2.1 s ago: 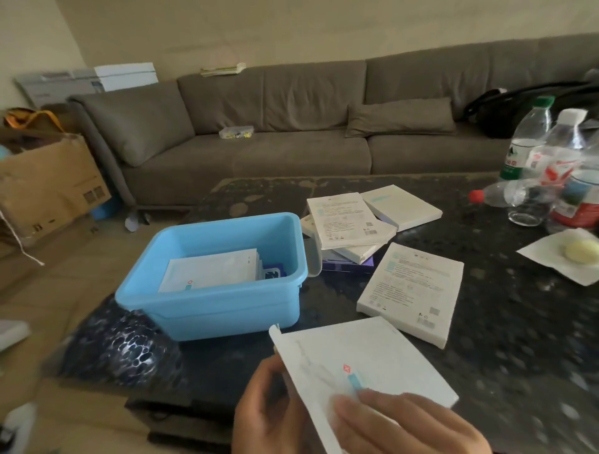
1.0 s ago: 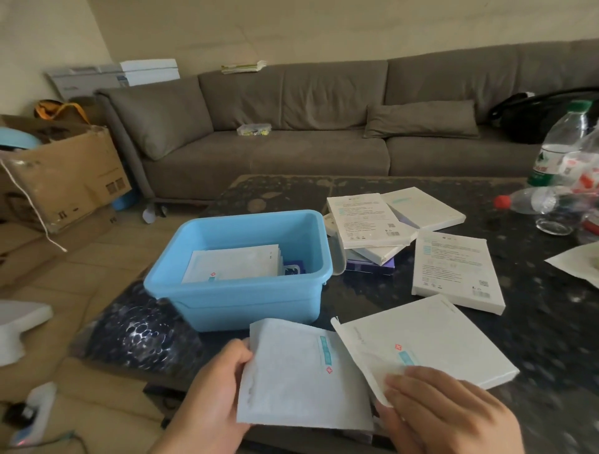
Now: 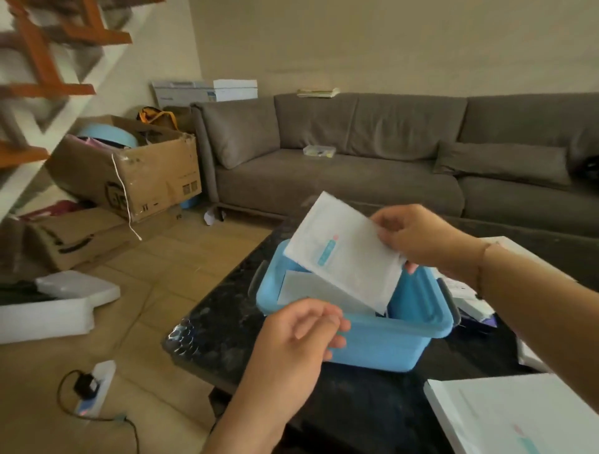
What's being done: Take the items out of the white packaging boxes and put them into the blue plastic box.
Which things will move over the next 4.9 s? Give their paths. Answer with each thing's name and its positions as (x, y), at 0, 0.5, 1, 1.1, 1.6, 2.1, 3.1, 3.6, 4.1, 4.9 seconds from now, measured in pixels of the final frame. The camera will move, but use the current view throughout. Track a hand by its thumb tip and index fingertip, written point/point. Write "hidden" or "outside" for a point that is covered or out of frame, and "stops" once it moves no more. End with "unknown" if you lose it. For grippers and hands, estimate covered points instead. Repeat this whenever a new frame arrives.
open white packaging box: (519, 426) (519, 426) (519, 426) (519, 426) (519, 426) (519, 426) (519, 426) (519, 426) (519, 426) (564, 443)
white sachet with teal label: (346, 253) (325, 290) (326, 293) (326, 292) (326, 294) (322, 294) (319, 295) (327, 293) stops
left hand: (333, 310)/(348, 318) (345, 310)/(355, 319) (353, 318)/(362, 323) (355, 319)/(364, 325) (362, 325)/(371, 329) (365, 328)/(375, 329) (373, 329)/(383, 330) (385, 340)/(394, 348) (392, 360)/(402, 366) (454, 418)/(473, 406)
right hand: (383, 230)/(363, 235) (333, 280)/(338, 283) (322, 290)/(334, 278) (322, 290)/(333, 275) (318, 290)/(323, 275) (301, 301)/(310, 272) (284, 299)/(291, 270) (371, 278)/(373, 274) (380, 270)/(382, 265) outside

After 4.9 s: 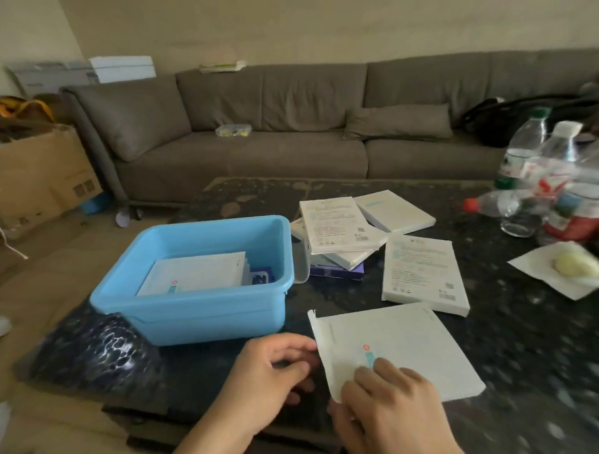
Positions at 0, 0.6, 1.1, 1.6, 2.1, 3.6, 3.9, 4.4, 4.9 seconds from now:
open white packaging box: (395, 358) (404, 351) (405, 353) (371, 355) (330, 357) (330, 357) (330, 357) (403, 360) (411, 358)
white sachet with teal label: hidden hidden hidden hidden (268, 310) (192, 274) stops
left hand: (308, 363)/(322, 347) (348, 350)/(344, 385) (342, 366)/(345, 386) unknown
right hand: (337, 405)/(363, 413) (353, 383)/(379, 410) (363, 382)/(391, 414) unknown

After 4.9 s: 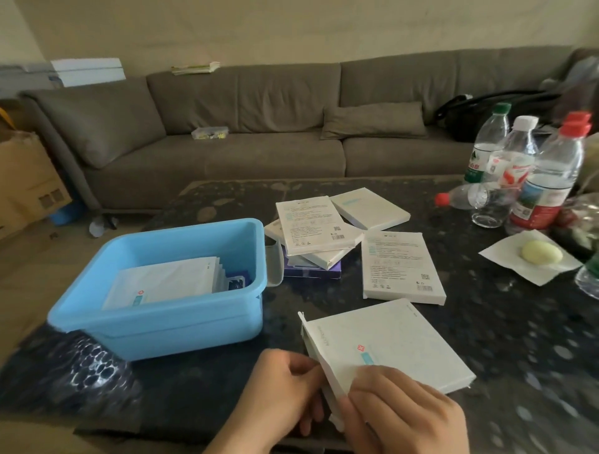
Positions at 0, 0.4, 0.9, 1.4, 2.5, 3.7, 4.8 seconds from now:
open white packaging box: (386, 354) (386, 356) (390, 359) (375, 346) (375, 346) (375, 346) hidden
white sachet with teal label: hidden hidden (275, 394) (194, 343) (182, 270) (162, 282) (162, 282)
left hand: (334, 359)/(334, 402) (334, 370)/(330, 402) (236, 392)/(263, 385) (77, 397)/(162, 321) (100, 326)/(148, 323) (244, 372)/(249, 380) unknown
right hand: (341, 388)/(358, 416) (335, 400)/(355, 419) (334, 411)/(354, 434) (205, 359)/(211, 371) (162, 254)/(155, 257) unknown

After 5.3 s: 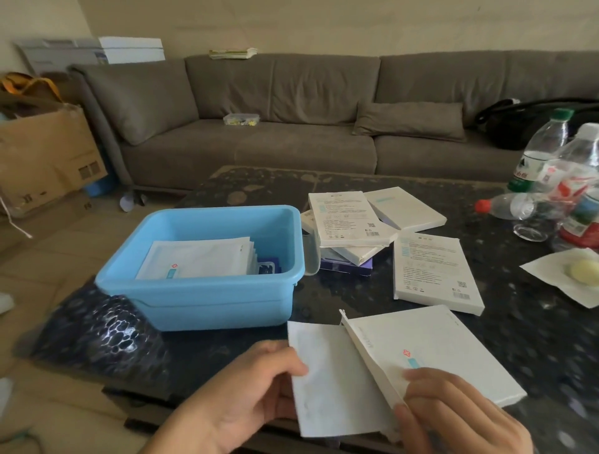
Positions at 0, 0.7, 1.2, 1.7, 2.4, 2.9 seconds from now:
open white packaging box: (431, 361) (321, 355) stops
white sachet with teal label: (337, 382) (225, 324) (177, 237) (196, 250) (193, 258) (171, 262)
left hand: (316, 382)/(338, 372) (156, 362)/(210, 304) (153, 302)/(194, 305) (156, 305)/(207, 297) (190, 304)/(221, 299) (237, 342)/(245, 356)

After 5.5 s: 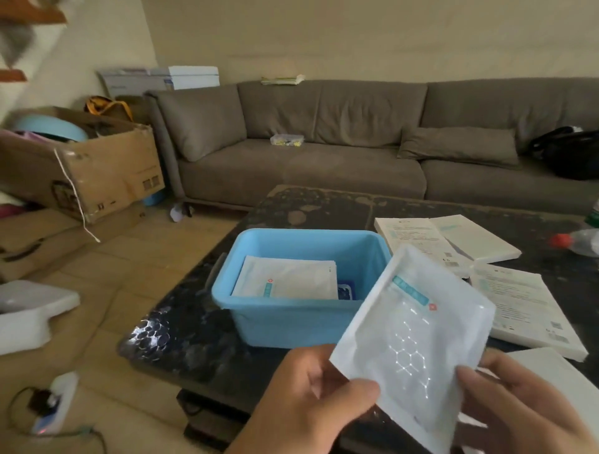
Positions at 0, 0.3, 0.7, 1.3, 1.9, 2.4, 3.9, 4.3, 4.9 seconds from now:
open white packaging box: (543, 384) (543, 384) (543, 384) (543, 384) (543, 384) (543, 384) (530, 411) (533, 411) (537, 411)
white sachet with teal label: hidden (375, 299) (306, 253) (284, 277) (284, 276) (288, 278) (265, 276) stops

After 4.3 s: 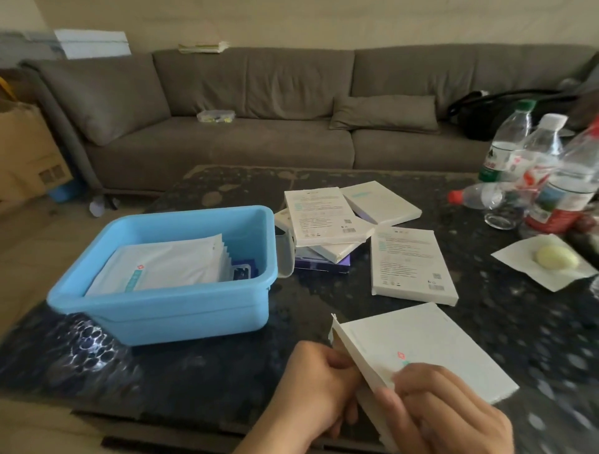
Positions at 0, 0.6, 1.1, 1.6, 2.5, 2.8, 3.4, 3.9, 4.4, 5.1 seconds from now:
open white packaging box: (416, 357) (418, 357) (419, 357) (391, 341) (391, 341) (391, 341) (391, 341) (391, 341) (391, 341) hidden
white sachet with teal label: hidden hidden (293, 390) (233, 317) (197, 249) (183, 258) (161, 264) stops

